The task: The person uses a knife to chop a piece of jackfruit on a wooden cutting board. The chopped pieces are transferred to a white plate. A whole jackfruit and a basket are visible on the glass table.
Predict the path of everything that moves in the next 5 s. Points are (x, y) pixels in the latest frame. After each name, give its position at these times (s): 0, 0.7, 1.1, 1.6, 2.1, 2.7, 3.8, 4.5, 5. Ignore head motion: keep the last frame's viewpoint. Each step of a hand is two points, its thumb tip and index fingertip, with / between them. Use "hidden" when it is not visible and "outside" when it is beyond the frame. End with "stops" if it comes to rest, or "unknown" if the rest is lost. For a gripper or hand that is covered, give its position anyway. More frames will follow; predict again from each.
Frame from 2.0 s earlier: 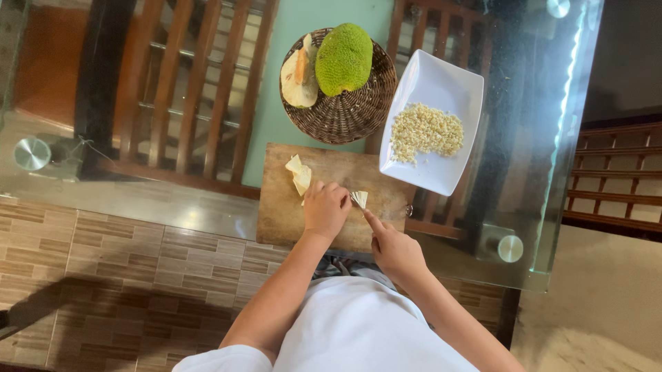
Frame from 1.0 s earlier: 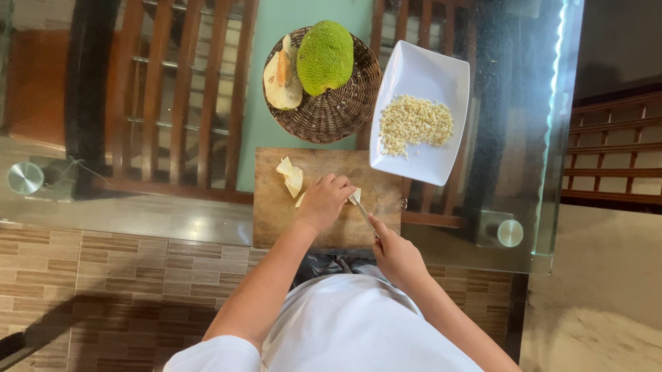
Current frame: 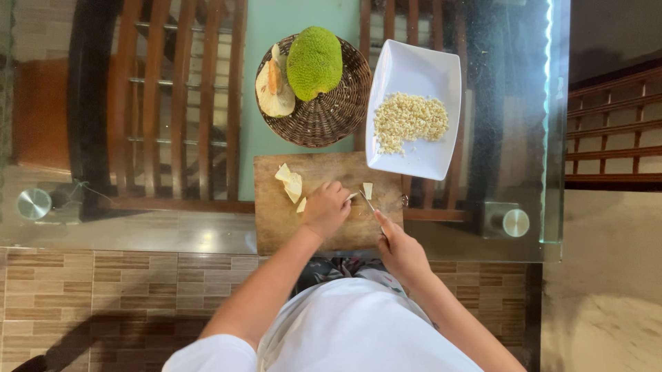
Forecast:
small kitchen knife: (371, 207) (363, 209) (360, 203) (355, 201) (356, 202) (358, 207) (353, 209) (358, 202) (387, 212)
left hand: (348, 203)/(346, 200) (352, 199)/(351, 197) (353, 206)/(351, 196) (348, 202)/(347, 199) (348, 201)/(347, 198) (349, 202)/(346, 201) (346, 203)/(344, 201) (351, 201)/(346, 191) (364, 191)/(375, 184)
right hand: (381, 239)/(376, 210) (374, 247)/(370, 215) (371, 238)/(367, 209) (364, 238)/(361, 206) (365, 238)/(363, 210) (370, 246)/(367, 217) (365, 245)/(358, 213) (362, 235)/(365, 209) (386, 242)/(392, 215)

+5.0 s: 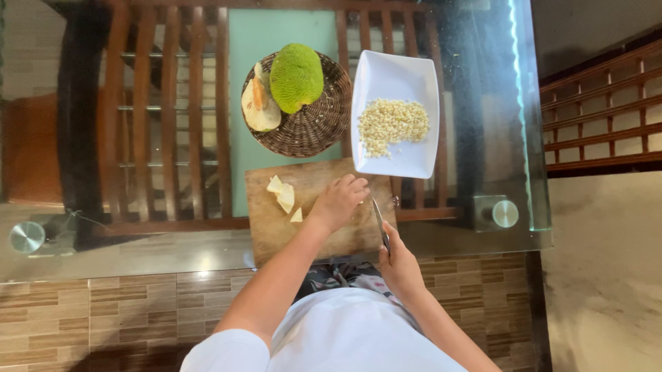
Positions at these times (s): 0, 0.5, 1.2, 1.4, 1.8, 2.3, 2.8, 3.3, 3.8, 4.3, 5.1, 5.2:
small kitchen knife: (380, 219) (372, 207) (373, 205) (368, 204) (367, 204) (369, 206) (361, 202) (365, 207) (364, 206) (358, 200) stops
left hand: (355, 201)/(365, 193) (361, 202)/(359, 201) (360, 202)/(358, 196) (361, 203)/(359, 196) (359, 206)/(358, 201) (357, 205)/(355, 202) stops
right hand: (382, 248)/(385, 221) (382, 237)/(378, 214) (387, 237)/(381, 210) (383, 236)/(377, 209) (384, 239)/(377, 210) (383, 239)/(377, 212) (378, 238)/(368, 208) (380, 240)/(373, 213) (378, 242)/(372, 212) (377, 235)/(366, 206) (372, 235)/(366, 207) (371, 235)/(365, 207)

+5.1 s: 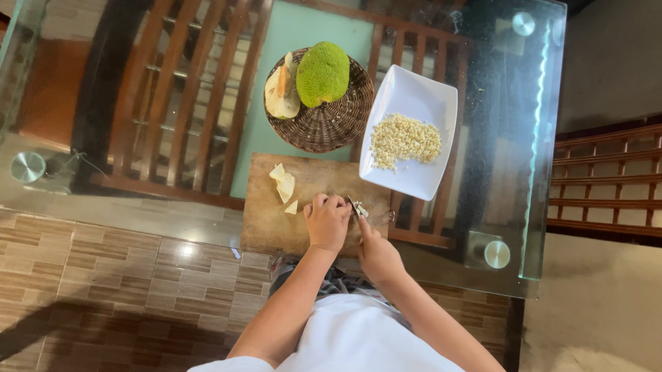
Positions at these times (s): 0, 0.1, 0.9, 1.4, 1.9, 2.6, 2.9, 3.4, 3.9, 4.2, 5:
small kitchen knife: (355, 211) (354, 210) (369, 215) (369, 212) (357, 224) (408, 192) (421, 182) (408, 190) (374, 205) (369, 204) (352, 225)
bunch of diced jackfruit bits: (361, 209) (361, 209) (357, 207) (343, 209) (347, 209) (399, 173) (408, 166) (398, 168) (388, 170) (388, 170) hidden
left hand: (349, 212)/(350, 211) (349, 212)/(351, 210) (348, 212)/(344, 211) (347, 227)/(332, 196) (347, 214)/(347, 199) (400, 176)/(400, 166) (405, 165)/(409, 158) (391, 170)/(400, 156) (331, 211)/(328, 197) (344, 210)/(342, 193) (338, 208)/(339, 202)
right hand: (363, 245)/(362, 217) (361, 245)/(362, 216) (371, 244)/(375, 218) (371, 237)/(372, 211) (362, 239)/(357, 209) (404, 209)/(410, 181) (417, 203)/(423, 175) (404, 211)/(412, 187) (379, 227)/(377, 201) (379, 232)/(372, 202) (357, 240)/(351, 214)

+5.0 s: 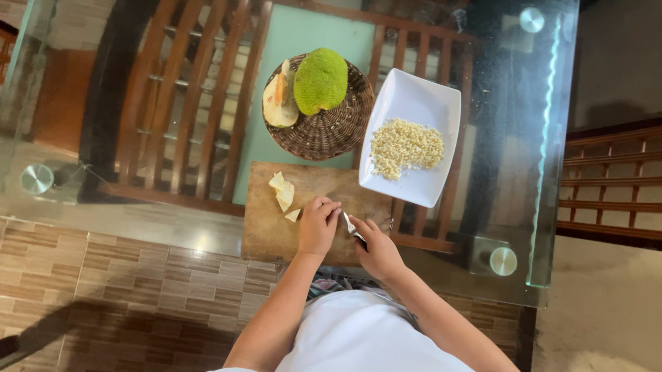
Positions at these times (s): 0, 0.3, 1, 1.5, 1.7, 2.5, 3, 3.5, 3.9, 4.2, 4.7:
small kitchen knife: (352, 227) (397, 209) (391, 199) (331, 234) (334, 230) (343, 219) (340, 217) (349, 222) (345, 213) stops
small triangular jackfruit piece: (293, 215) (293, 215) (293, 215) (283, 218) (287, 215) (239, 181) stops
pale jackfruit wedge: (284, 192) (284, 192) (284, 192) (284, 192) (284, 192) (296, 193) (299, 185) (338, 210) stops
left hand: (338, 210)/(339, 204) (383, 184)/(385, 178) (381, 190)/(380, 178) (292, 226)/(290, 219) (300, 222)/(298, 218) (296, 209)/(292, 193) (291, 185)/(292, 183) (331, 206)/(332, 199) (333, 212)/(336, 202) stops
right hand: (357, 243)/(350, 216) (399, 230)/(402, 205) (388, 221)/(395, 201) (344, 251)/(343, 242) (344, 248)/(346, 238) (347, 237)/(353, 228) (346, 238)/(347, 219) (354, 247)/(353, 219) (350, 249)/(350, 219) (352, 254)/(351, 223) (348, 249)/(349, 219)

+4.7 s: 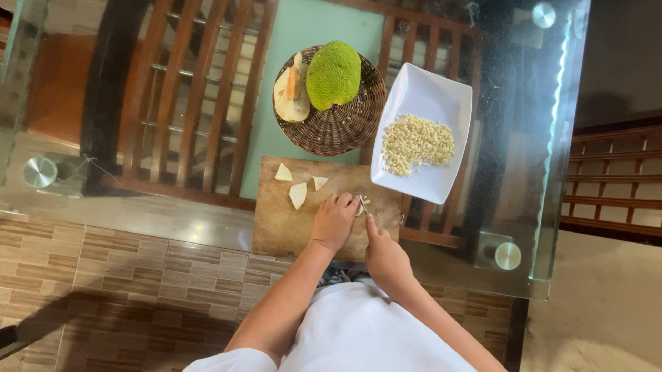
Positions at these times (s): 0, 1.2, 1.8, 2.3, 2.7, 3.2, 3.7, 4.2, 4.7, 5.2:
small kitchen knife: (365, 209) (364, 212) (365, 214) (364, 221) (358, 208) (359, 213) (364, 220) (360, 221) (354, 212) (353, 212)
left hand: (356, 209)/(358, 199) (353, 212)/(355, 201) (354, 211)/(354, 206) (354, 210)/(353, 210) (353, 214)/(355, 207) (352, 212)/(352, 208) stops
right hand: (370, 246)/(371, 216) (377, 250)/(373, 221) (378, 253)/(374, 223) (377, 260)/(373, 229) (370, 244)/(367, 213) (373, 248)/(368, 218) (378, 256)/(373, 226) (374, 260)/(369, 229) (367, 248)/(362, 218) (367, 249)/(362, 216)

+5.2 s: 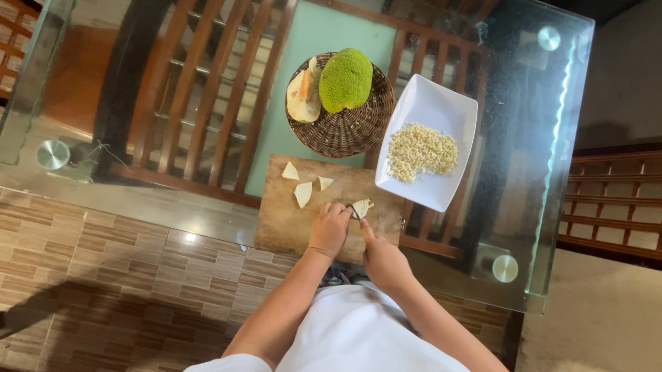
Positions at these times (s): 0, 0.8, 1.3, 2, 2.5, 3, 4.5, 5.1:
small kitchen knife: (356, 214) (353, 212) (352, 217) (351, 214) (362, 223) (369, 230) (358, 226) (352, 222)
right hand: (368, 251)/(364, 218) (365, 252)/(361, 218) (365, 259)/(362, 223) (363, 252)/(359, 219) (373, 260)/(370, 231) (381, 254)/(374, 227) (378, 264)/(366, 232) (372, 257)/(361, 226)

